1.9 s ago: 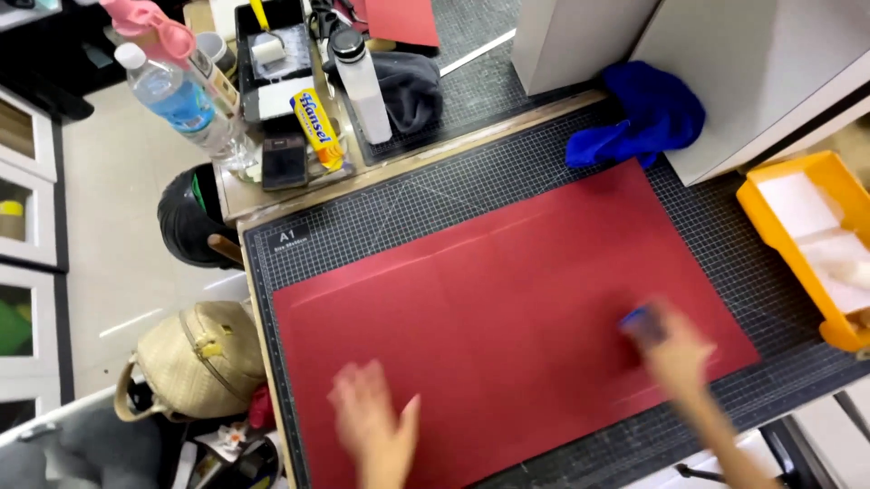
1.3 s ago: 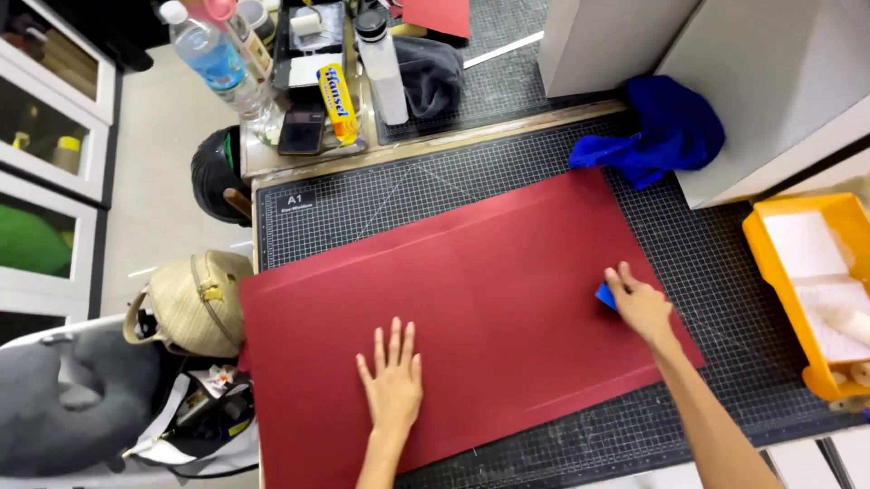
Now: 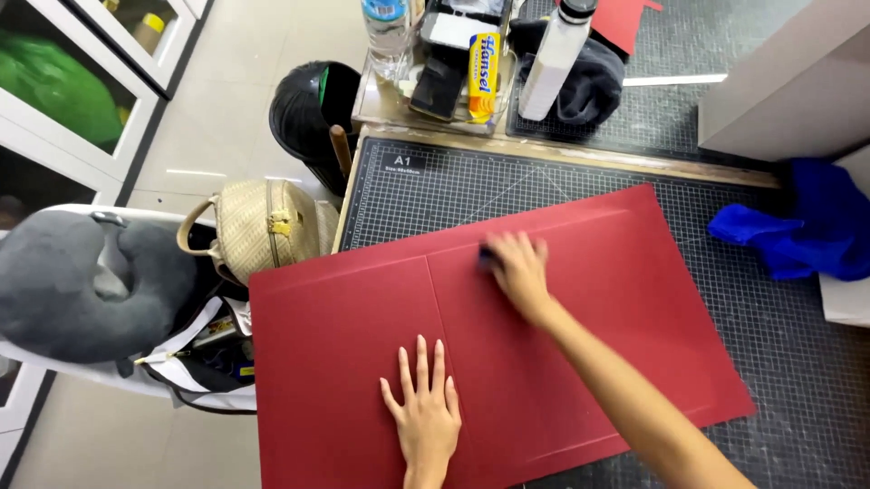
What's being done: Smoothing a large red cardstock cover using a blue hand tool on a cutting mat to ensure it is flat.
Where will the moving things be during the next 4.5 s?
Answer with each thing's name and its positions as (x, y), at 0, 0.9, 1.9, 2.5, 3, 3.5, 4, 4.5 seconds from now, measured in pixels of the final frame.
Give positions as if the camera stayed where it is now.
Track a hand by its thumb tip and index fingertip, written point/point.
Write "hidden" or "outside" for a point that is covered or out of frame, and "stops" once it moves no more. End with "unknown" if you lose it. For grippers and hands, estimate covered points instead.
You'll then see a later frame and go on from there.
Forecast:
small blue smoothing tool: (488, 255) (472, 380) (508, 413) (554, 337) (538, 281) (542, 320) (555, 272) (546, 235)
left hand: (450, 379)/(438, 342) (448, 380)/(436, 344) (458, 386)/(451, 349) (532, 357)/(517, 317) stops
right hand: (487, 263)/(485, 247) (479, 372)/(469, 352) (517, 402)/(505, 378) (556, 329)/(554, 320) (540, 285)/(542, 275) (545, 319)/(543, 302) (550, 272)/(553, 253) (542, 243)/(546, 226)

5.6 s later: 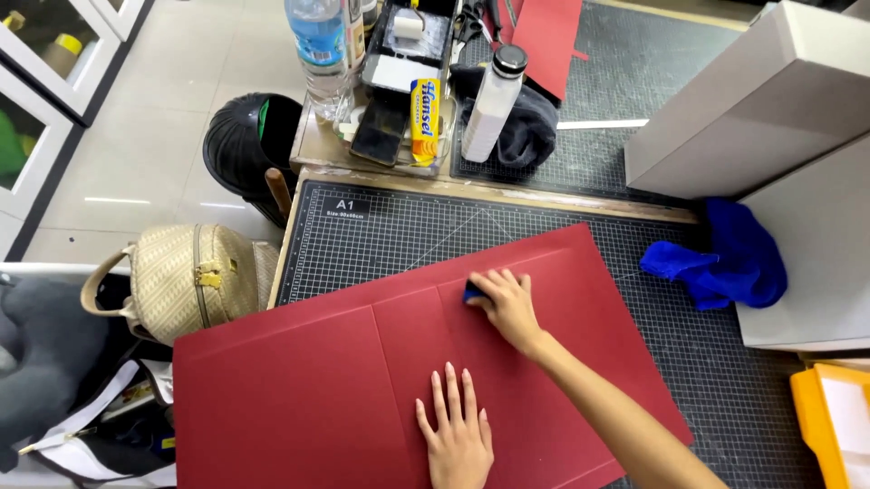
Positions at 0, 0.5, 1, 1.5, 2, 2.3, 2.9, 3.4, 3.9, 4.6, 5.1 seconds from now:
small blue smoothing tool: (473, 291) (460, 274) (448, 296) (432, 294) (516, 265) (534, 264) (540, 261) (534, 262) (574, 275) (568, 281) (599, 375)
right hand: (469, 291)/(469, 275) (456, 283)/(458, 266) (458, 297)/(459, 276) (448, 295)/(459, 275) (521, 273)/(530, 251) (533, 266)/(546, 246) (532, 266)/(546, 245) (523, 270)/(538, 248) (568, 281)/(580, 260) (565, 284)/(571, 260) (608, 377)/(598, 345)

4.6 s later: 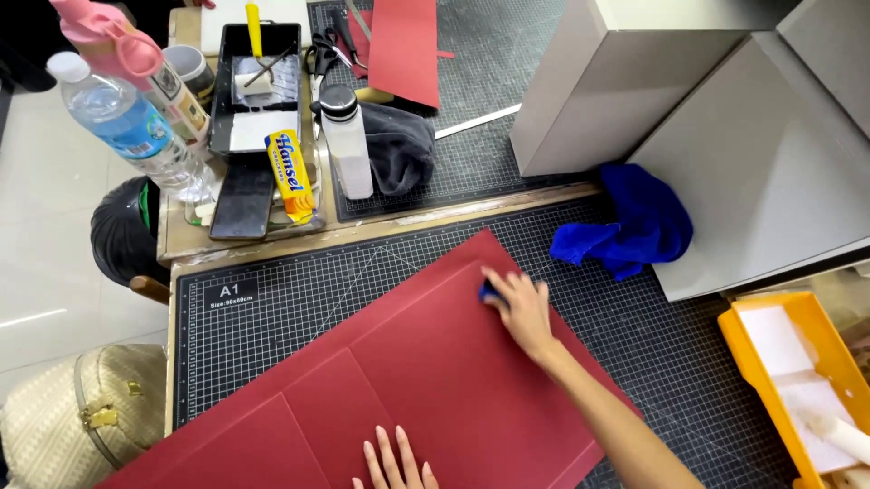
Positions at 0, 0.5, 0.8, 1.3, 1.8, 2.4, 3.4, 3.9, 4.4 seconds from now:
small blue smoothing tool: (488, 291) (542, 376) (503, 301) (540, 439) (487, 444) (428, 347) (448, 423) (423, 401) outside
left hand: (424, 462)/(397, 428) (424, 461)/(398, 428) (421, 463)/(396, 431) (427, 462)/(400, 428) (428, 460)/(400, 426) (432, 461)/(401, 427) (430, 460)/(399, 427) (430, 461)/(399, 428) (408, 481)/(393, 446)
right hand: (487, 294)/(485, 268) (552, 374)/(534, 346) (509, 307)/(493, 285) (553, 425)/(520, 410) (496, 431)/(472, 416) (429, 345)/(414, 327) (454, 408)/(429, 394) (426, 392)/(405, 377) outside

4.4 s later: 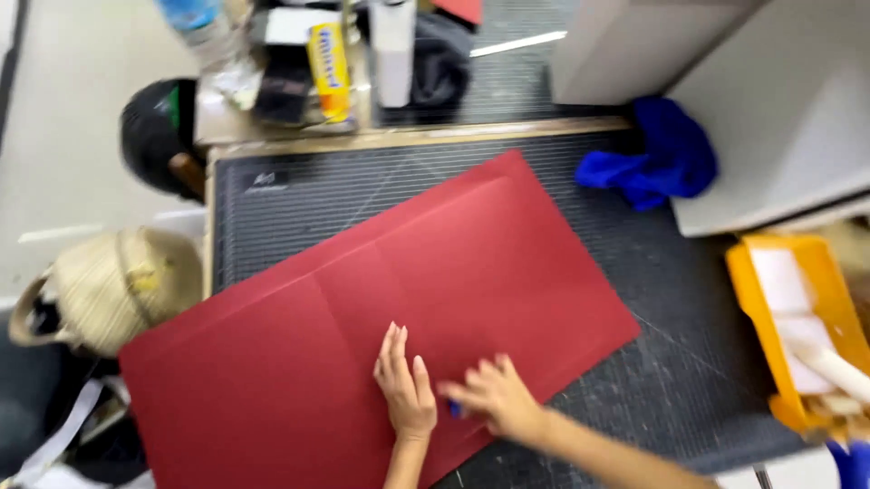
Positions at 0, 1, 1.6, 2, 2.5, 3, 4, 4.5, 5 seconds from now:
small blue smoothing tool: (457, 407) (581, 364) (465, 452) (575, 334) (505, 380) (509, 369) (503, 192) (524, 198) (620, 357)
left hand: (417, 357)/(404, 328) (447, 364)/(442, 334) (445, 363)/(447, 333) (457, 358)/(459, 327) (457, 356)/(460, 325) (458, 357)/(460, 326) (441, 365)/(445, 338) (444, 361)/(451, 337) (450, 359)/(453, 329)
right hand: (460, 396)/(440, 375) (573, 361)/(610, 363) (457, 450)/(488, 427) (562, 347)/(582, 330) (505, 382)/(516, 360) (497, 382)/(519, 359) (501, 199)/(501, 175) (519, 202)/(529, 178) (614, 361)/(629, 334)

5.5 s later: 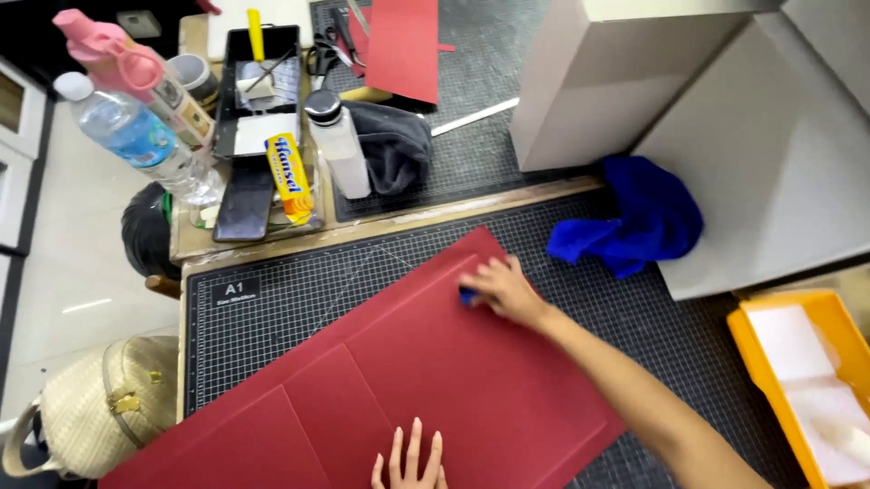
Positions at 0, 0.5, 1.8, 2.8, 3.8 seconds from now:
small blue smoothing tool: (468, 293) (529, 463) (379, 384) (453, 274) (592, 385)
left hand: (435, 460)/(438, 432) (444, 458)/(443, 424) (402, 479)/(380, 442) (411, 469)/(387, 433) (399, 471)/(386, 438)
right hand: (474, 300)/(460, 282) (545, 439)/(508, 430) (392, 370)/(377, 344) (453, 300)/(458, 270) (596, 394)/(611, 368)

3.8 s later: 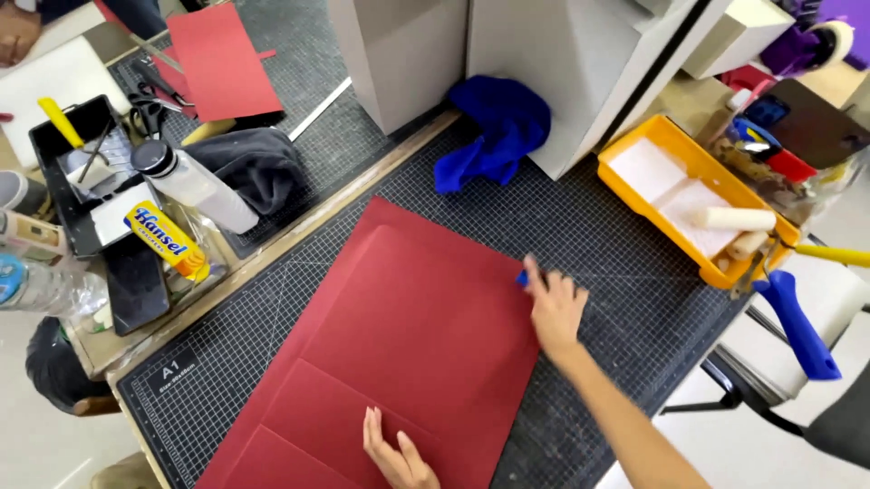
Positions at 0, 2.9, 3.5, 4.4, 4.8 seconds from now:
small blue smoothing tool: (525, 278) (351, 274) (340, 270) (483, 376) (330, 401)
left hand: (397, 431)/(373, 411) (426, 423)/(404, 408) (405, 433)/(381, 411) outside outside
right hand: (532, 284)/(531, 256) (362, 262)/(335, 277) (369, 278)/(332, 258) (482, 381)/(474, 352) (338, 397)/(316, 394)

